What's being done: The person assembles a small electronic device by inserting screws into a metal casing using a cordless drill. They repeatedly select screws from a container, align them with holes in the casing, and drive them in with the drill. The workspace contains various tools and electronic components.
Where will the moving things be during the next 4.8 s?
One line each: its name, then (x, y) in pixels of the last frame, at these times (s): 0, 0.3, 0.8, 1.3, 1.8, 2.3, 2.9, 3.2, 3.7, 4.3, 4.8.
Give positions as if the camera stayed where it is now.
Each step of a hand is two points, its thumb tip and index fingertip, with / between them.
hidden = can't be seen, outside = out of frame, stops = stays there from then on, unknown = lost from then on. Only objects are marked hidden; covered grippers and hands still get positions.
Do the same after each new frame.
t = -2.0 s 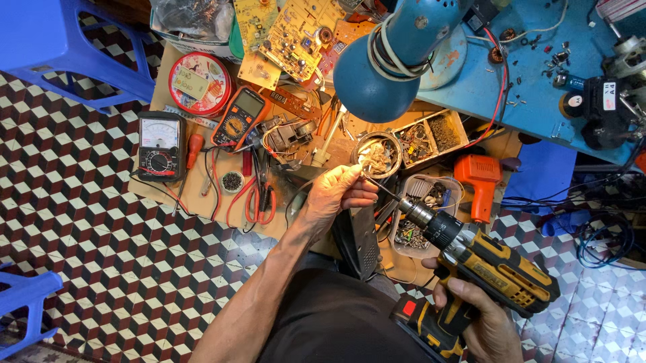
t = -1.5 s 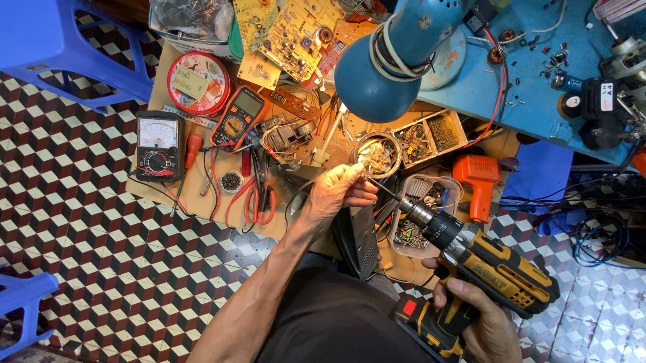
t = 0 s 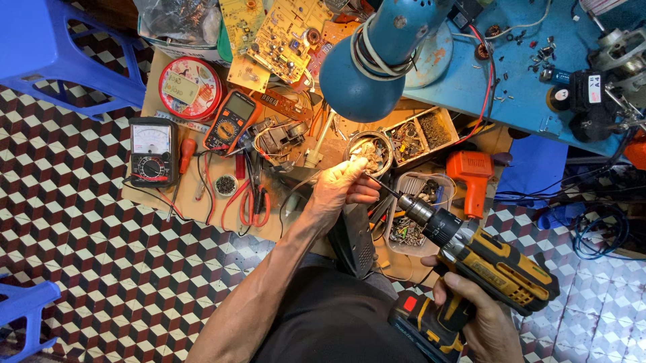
yellow and black cordless drill: (476, 262) (476, 259) (472, 258) (470, 264) (455, 258) (421, 231) (430, 230) stops
dark metal device casing: (353, 238) (353, 238) (353, 238) (353, 238) (353, 238) (353, 238) (353, 238) (353, 238) (350, 229) (346, 219) (338, 225)
thin dark drill bit: (384, 187) (380, 181) (376, 179) (379, 184) (407, 177) (429, 171) stops
left hand: (358, 164)/(367, 173) (353, 161)/(366, 169) (346, 162)/(359, 169) (347, 167)/(359, 173) (314, 182)/(320, 181) (331, 201)/(336, 193) (345, 195)/(351, 194) (345, 199)/(349, 199) (348, 206)/(349, 204) (342, 220)/(342, 216) (269, 171)/(270, 176)
right hand: (447, 277)/(432, 261) (445, 275)/(439, 252) (441, 274)/(437, 248) (440, 278)/(437, 253) (440, 278)/(478, 244) (425, 247)/(424, 209) (404, 241)/(402, 221) (372, 222)/(367, 216) (370, 229)/(374, 214) (368, 220)/(369, 204) (366, 189)/(369, 179)

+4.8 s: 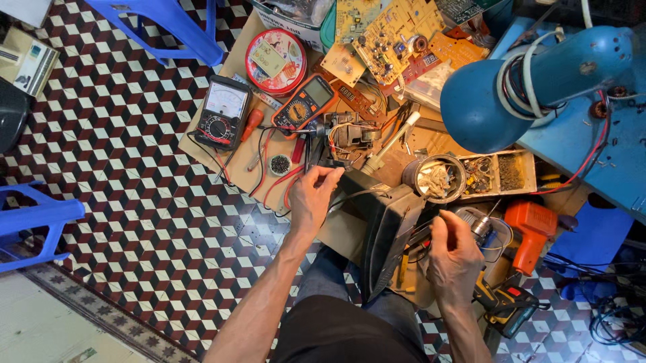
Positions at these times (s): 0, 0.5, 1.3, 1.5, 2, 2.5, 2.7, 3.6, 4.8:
small silver-handled tool: (408, 143) (395, 151) (379, 162) (406, 144) (467, 186) (483, 180) (483, 183) (474, 187) (461, 210)
left hand: (338, 174)/(335, 177) (312, 200)/(316, 202) (284, 154)/(292, 159) (321, 154)/(328, 158) (418, 171)/(419, 169) (426, 161)/(427, 160) (430, 163)/(431, 161) (414, 157)/(421, 166) (425, 171)/(438, 175)
right hand: (436, 222)/(440, 213) (354, 156)/(363, 161) (392, 158)/(391, 166) (426, 147)/(422, 150) (491, 196)/(481, 194) (471, 193)/(489, 172) (455, 175)/(461, 165) (447, 180)/(452, 176) (443, 199)/(454, 194)

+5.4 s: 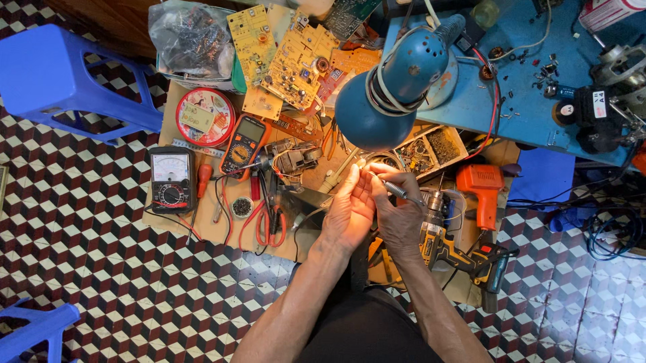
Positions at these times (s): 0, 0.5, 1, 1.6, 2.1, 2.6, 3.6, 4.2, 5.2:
yellow and black cordless drill: (441, 247) (441, 247) (441, 247) (441, 247) (433, 236) (507, 279) (464, 273) (462, 280) (467, 274)
small silver-handled tool: (394, 189) (404, 179) (388, 162) (382, 164) stops
thin dark drill bit: (441, 182) (441, 182) (441, 182) (441, 182) (445, 184) (419, 213) (354, 244) (353, 250) (372, 242)
left hand: (351, 170)/(360, 165) (342, 174)/(351, 169) (333, 173)/(342, 177) (322, 187)/(329, 187) (347, 233)/(357, 225) (341, 214)/(349, 212) (329, 218)/(343, 217) (336, 220)/(350, 216) (363, 233)/(368, 217)
right hand: (375, 181)/(382, 181) (385, 175)/(388, 175) (384, 174)/(382, 177) (476, 240)/(476, 237) (443, 257)/(447, 222) (480, 293)/(479, 290) (443, 297)/(448, 278) (438, 302)/(442, 287) (444, 289)/(446, 283)

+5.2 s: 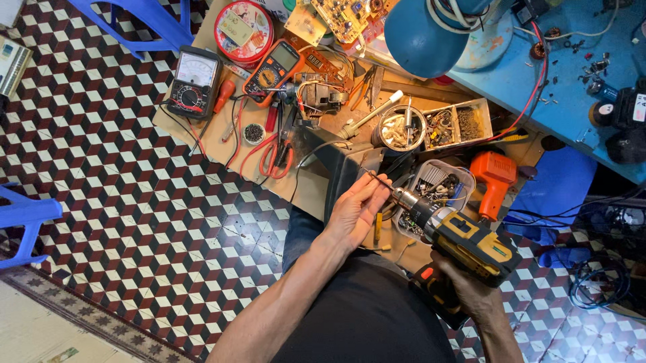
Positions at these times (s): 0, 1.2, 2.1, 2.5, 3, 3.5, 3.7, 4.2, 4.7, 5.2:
yellow and black cordless drill: (461, 246) (461, 242) (460, 236) (460, 234) (455, 233) (455, 232) (454, 232) (453, 235) (454, 235) (460, 228)
left hand: (370, 183)/(378, 172) (346, 187)/(322, 168) (359, 179)/(329, 158) stops
right hand: (434, 257)/(437, 253) (434, 256)/(439, 252) (432, 248)/(433, 243) (432, 247)/(435, 244) (428, 249)/(431, 238) (440, 250)/(438, 230) (441, 246)/(442, 220) (442, 241)/(439, 208) (453, 232)/(435, 205) (467, 217)/(434, 193)

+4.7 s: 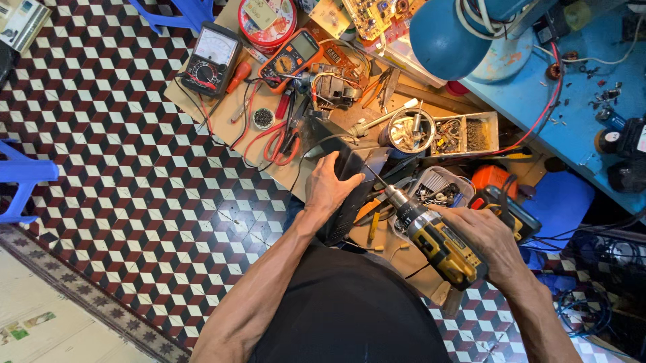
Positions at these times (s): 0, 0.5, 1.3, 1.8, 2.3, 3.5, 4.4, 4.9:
yellow and black cordless drill: (450, 242) (458, 235) (463, 258) (444, 277) (419, 284) (418, 283) (433, 275) (437, 270)
thin dark drill bit: (376, 175) (377, 174) (401, 187) (384, 200) (370, 205) (370, 205) (373, 202) (376, 202)
left hand: (361, 177)/(337, 151) (363, 176)/(338, 150) (370, 168)/(342, 151) (355, 200)/(338, 160) stops
right hand: (450, 239)/(436, 211) (466, 226)/(437, 198) (454, 266)/(459, 242) (416, 280)/(417, 271) (392, 285)/(392, 271) (393, 285)/(398, 271) (405, 277)/(407, 270) (410, 273)/(409, 263)

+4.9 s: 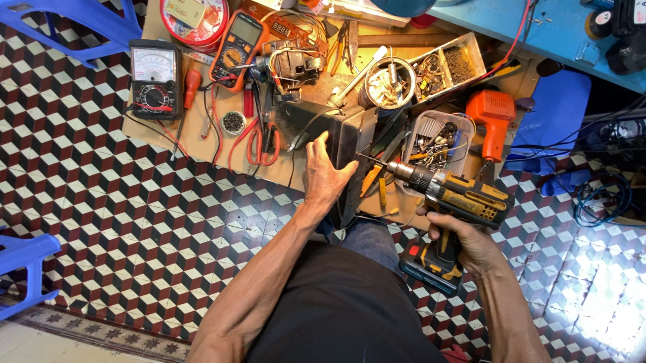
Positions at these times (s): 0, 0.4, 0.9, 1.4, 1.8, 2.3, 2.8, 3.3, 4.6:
yellow and black cordless drill: (456, 206) (455, 205) (451, 207) (454, 214) (449, 223) (509, 259) (575, 194) (492, 143) (505, 226)
thin dark drill bit: (373, 159) (372, 159) (370, 161) (370, 163) (368, 170) (393, 173) (417, 176) hidden hidden
left hand: (356, 163)/(325, 133) (356, 163)/(326, 133) (353, 165)/(324, 134) (353, 166)/(323, 134) (354, 173)/(357, 154) (372, 171)/(364, 167) (422, 177)/(417, 175) (414, 198)/(408, 189) (419, 192)/(419, 197)
right hand: (431, 219)/(426, 209) (435, 213)/(431, 202) (432, 214)/(430, 209) (435, 218)/(433, 212) (430, 225)/(426, 218) (482, 261)/(477, 247) (551, 209)/(567, 188) (494, 165)/(504, 117) (502, 240)/(506, 206)

